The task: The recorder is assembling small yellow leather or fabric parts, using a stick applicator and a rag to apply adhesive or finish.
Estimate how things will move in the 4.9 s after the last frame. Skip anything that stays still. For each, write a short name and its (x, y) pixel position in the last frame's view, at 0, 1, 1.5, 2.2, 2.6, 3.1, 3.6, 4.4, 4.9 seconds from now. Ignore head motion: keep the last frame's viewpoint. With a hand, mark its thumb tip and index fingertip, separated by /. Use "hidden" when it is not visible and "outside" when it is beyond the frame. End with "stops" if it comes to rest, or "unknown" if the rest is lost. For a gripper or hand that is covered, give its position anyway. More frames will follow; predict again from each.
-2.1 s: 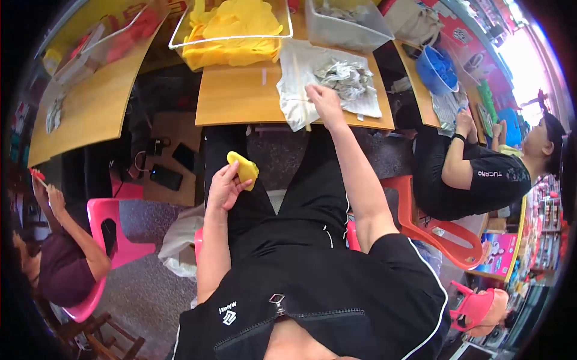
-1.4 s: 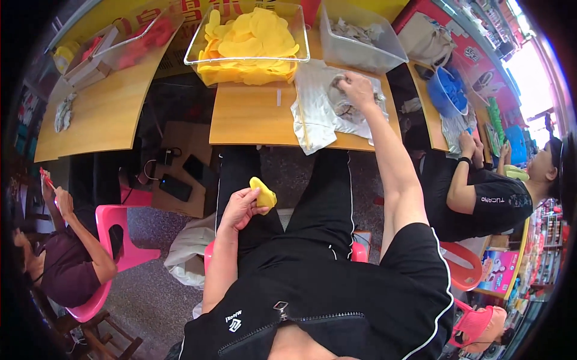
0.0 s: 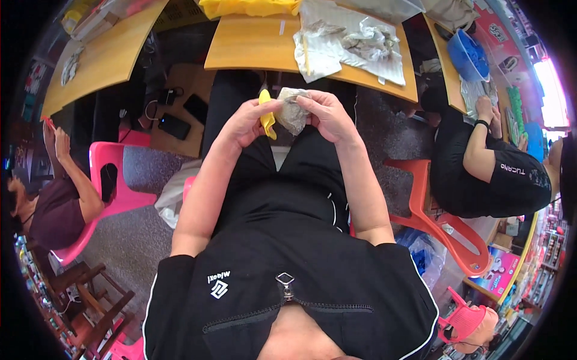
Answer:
yellow fabric piece: (267, 113) (268, 126) (268, 125) (260, 134) (267, 128) (262, 127) (265, 128) (253, 111) (255, 112)
stained gray-white rag: (292, 110) (287, 114) (288, 116) (286, 118) (285, 114) (280, 116) (278, 114) (286, 130) (289, 128)
left hand: (276, 100)/(281, 103) (286, 125)/(285, 100) (281, 113)/(282, 95) (277, 131)/(280, 114) (280, 119)/(284, 107) (272, 111)/(277, 112) (276, 113)/(277, 101) (247, 103)/(254, 103) (251, 102)/(257, 101)
right hand: (302, 99)/(292, 99) (296, 108)/(292, 98) (296, 99)/(292, 100) (298, 106)/(290, 96) (290, 106)/(284, 105) (287, 115)/(289, 112) (281, 104)/(277, 99) (276, 118)/(274, 110) (279, 119)/(278, 110)

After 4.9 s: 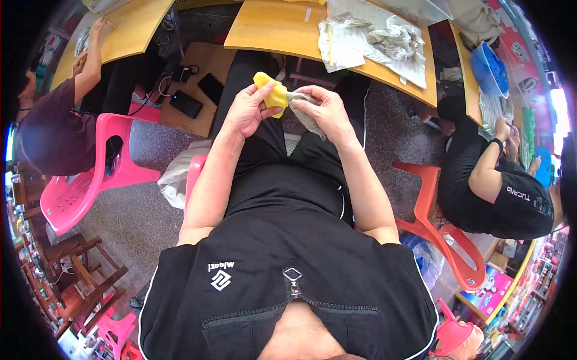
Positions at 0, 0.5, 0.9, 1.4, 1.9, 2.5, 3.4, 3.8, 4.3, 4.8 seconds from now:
yellow fabric piece: (272, 94) (273, 95) (273, 95) (278, 97) (273, 99) (280, 97) (274, 111) (285, 103) stops
stained gray-white rag: (306, 114) (306, 111) (304, 113) (305, 113) (300, 116) (298, 114) (292, 117) (296, 122) stops
left hand: (269, 83)/(275, 84) (269, 85)/(275, 86) (269, 85)/(275, 86) (281, 93)/(285, 90) (279, 95)/(281, 94) (288, 98)/(290, 97) (283, 109)/(288, 108) (281, 100)/(288, 106) (279, 105)/(283, 110) (287, 108)/(290, 110)
right hand: (296, 103)/(296, 95) (299, 102)/(301, 93) (297, 106)/(300, 96) (296, 105)/(300, 96) (291, 101)/(291, 98) (295, 99)/(294, 97) (281, 118)/(279, 107) (292, 102)/(290, 102) (288, 107)/(289, 106) (289, 106)/(292, 105)

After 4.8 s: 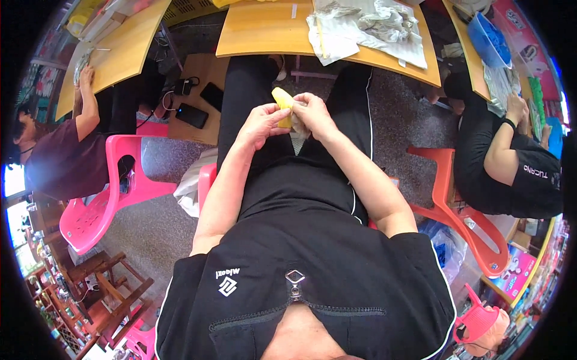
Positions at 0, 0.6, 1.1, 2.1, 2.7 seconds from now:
stained gray-white rag: (299, 123) (297, 115) (297, 105) (287, 118) (305, 87)
left hand: (287, 107)/(291, 109) (284, 105)/(289, 109) (286, 104)/(293, 109) (276, 100)/(286, 103) (287, 94)/(283, 84)
right hand: (290, 105)/(293, 103) (291, 106)/(295, 102) (291, 102)/(299, 90) (293, 105)/(290, 91) (302, 90)/(298, 86)

